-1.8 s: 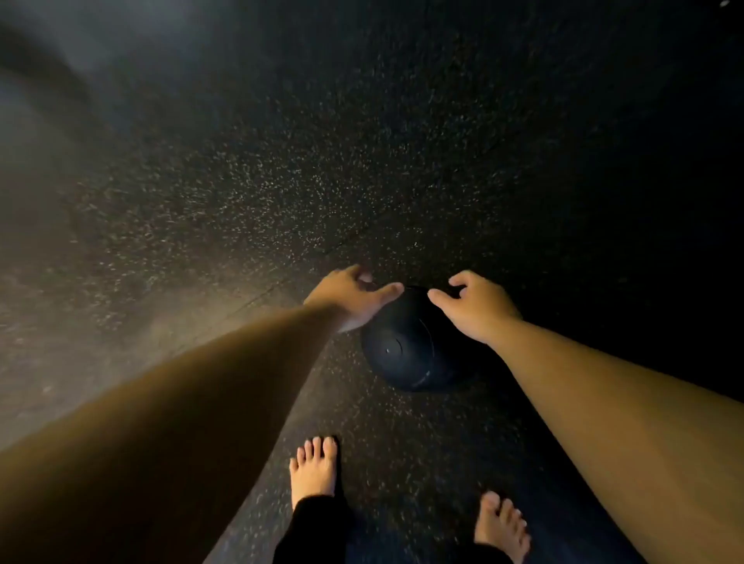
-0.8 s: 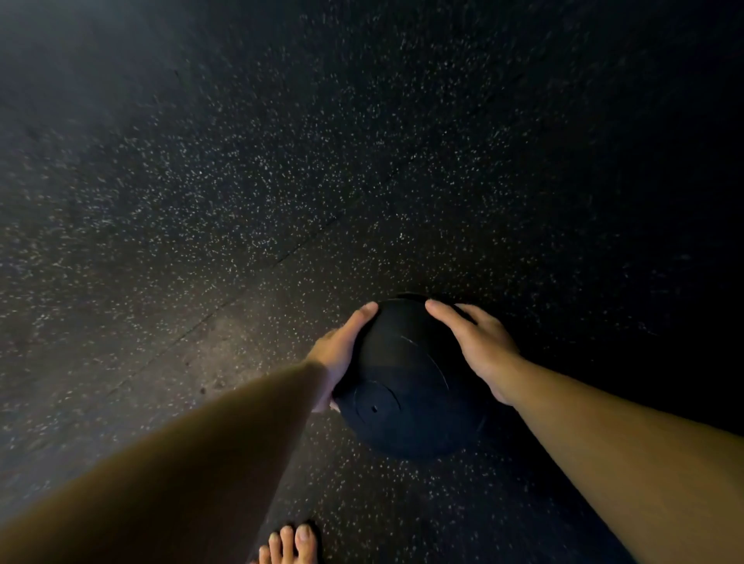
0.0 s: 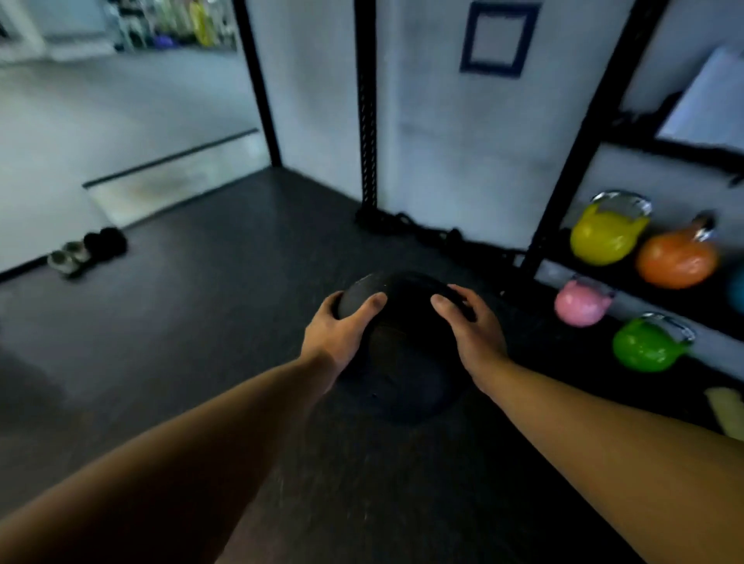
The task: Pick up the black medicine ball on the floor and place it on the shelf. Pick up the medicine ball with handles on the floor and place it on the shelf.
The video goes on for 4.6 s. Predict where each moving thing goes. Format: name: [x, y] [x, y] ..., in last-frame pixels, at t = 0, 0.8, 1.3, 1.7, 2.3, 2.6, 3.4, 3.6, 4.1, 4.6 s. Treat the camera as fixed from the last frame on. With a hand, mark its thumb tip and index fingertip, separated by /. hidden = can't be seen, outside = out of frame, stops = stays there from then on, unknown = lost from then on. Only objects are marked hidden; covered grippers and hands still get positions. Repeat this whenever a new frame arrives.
small black rubber medicine ball: [401, 345] outside outside outside outside stops
left hand: [377, 291]/[356, 290] outside outside outside outside outside outside outside outside outside
right hand: [435, 298]/[443, 289] outside outside outside outside outside outside outside outside outside

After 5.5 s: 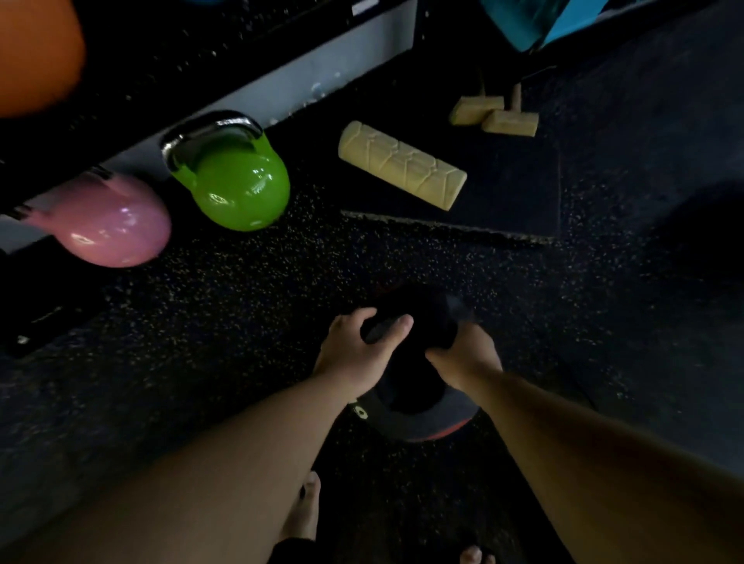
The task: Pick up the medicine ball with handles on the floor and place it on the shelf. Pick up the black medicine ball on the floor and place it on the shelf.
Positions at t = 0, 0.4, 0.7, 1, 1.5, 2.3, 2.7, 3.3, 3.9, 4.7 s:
black and red 6KG medicine ball with handles: [415, 363] [455, 317] hidden hidden hidden hidden hidden hidden hidden hidden
left hand: [404, 314]/[376, 306] [331, 274]/[318, 286] unknown
right hand: [424, 351]/[437, 339] [458, 266]/[480, 252] unknown

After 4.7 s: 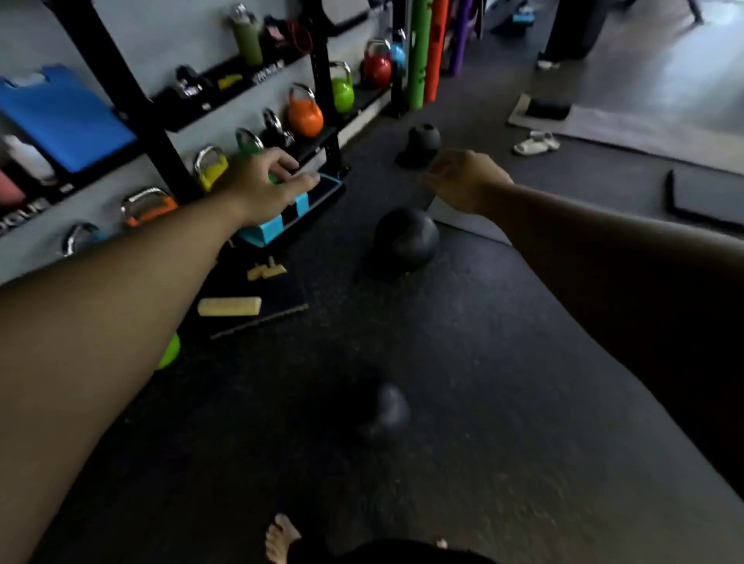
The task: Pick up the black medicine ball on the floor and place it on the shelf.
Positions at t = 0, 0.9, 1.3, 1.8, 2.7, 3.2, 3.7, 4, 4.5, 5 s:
medium black stitched medicine ball: [374, 409] [374, 409] [374, 409] [379, 412] [326, 376] [117, 196] outside outside outside outside
left hand: [317, 173]/[300, 175] [361, 296]/[346, 302] [359, 344]/[349, 351] [361, 384]/[353, 395] [295, 365]/[296, 372] [57, 185]/[63, 197] outside outside outside outside
right hand: [416, 175]/[428, 178] [404, 299]/[411, 295] [380, 349]/[386, 345] [369, 383]/[378, 382] [319, 351]/[321, 337] [118, 158]/[119, 130] outside outside outside outside

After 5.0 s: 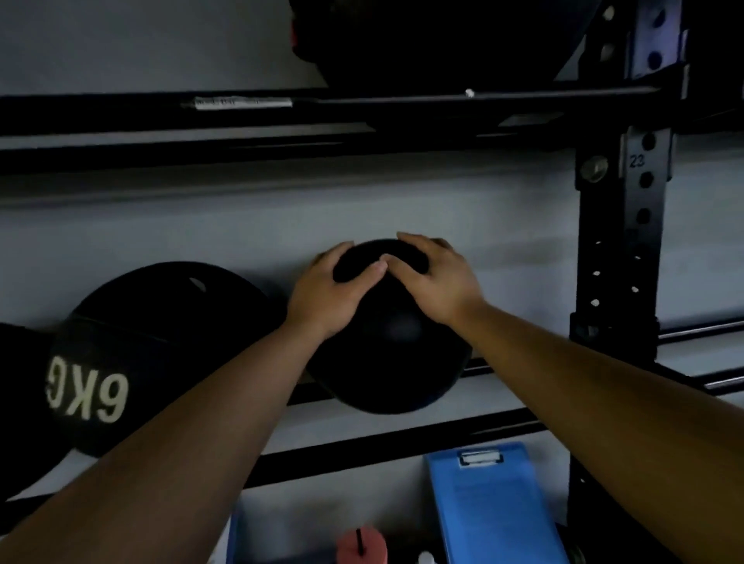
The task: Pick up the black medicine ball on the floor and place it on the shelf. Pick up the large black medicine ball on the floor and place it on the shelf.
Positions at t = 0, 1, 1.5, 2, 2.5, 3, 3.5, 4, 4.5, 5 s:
left hand: [382, 261]/[355, 242] outside unknown
right hand: [388, 250]/[400, 231] outside unknown

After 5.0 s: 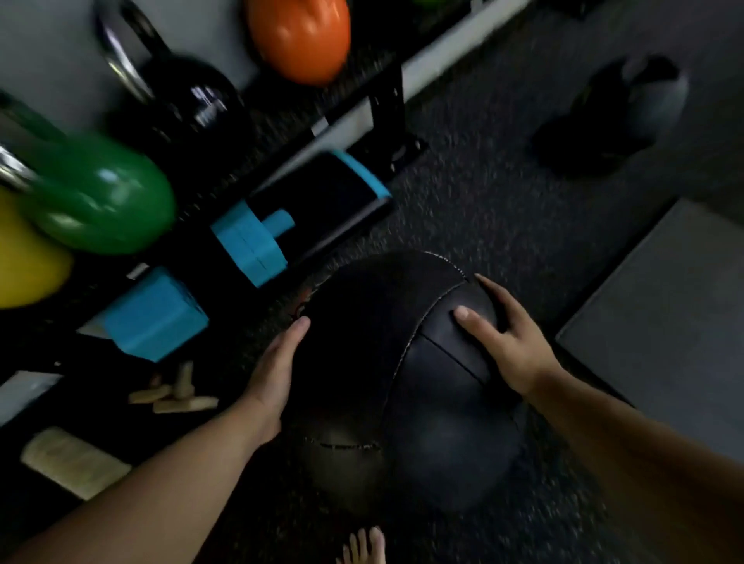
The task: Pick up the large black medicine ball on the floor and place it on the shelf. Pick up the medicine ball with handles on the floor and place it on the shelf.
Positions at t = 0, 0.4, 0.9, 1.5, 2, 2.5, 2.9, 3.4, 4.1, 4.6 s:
large black stitched medicine ball: [405, 384] outside hidden hidden hidden hidden hidden hidden hidden hidden

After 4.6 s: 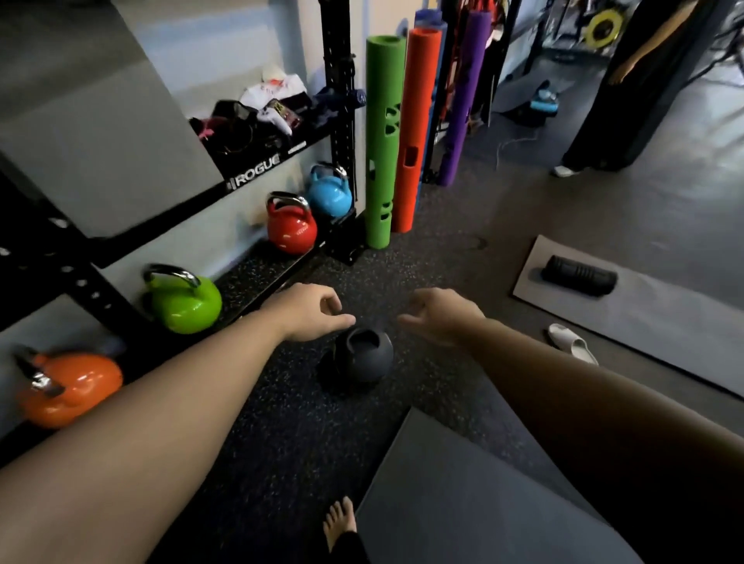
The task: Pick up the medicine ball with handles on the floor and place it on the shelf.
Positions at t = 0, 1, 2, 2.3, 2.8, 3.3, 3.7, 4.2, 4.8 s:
black and green medicine ball with handles: [363, 355] [363, 355] [344, 294] [308, 212] [240, 56] outside outside outside outside
left hand: [358, 318]/[338, 315] [344, 322]/[334, 327] [316, 303]/[306, 320] [269, 222]/[284, 245] [152, 61]/[193, 99] outside unknown
right hand: [395, 317]/[407, 312] [364, 316]/[361, 309] [341, 286]/[335, 280] [303, 195]/[295, 190] [215, 11]/outside outside unknown

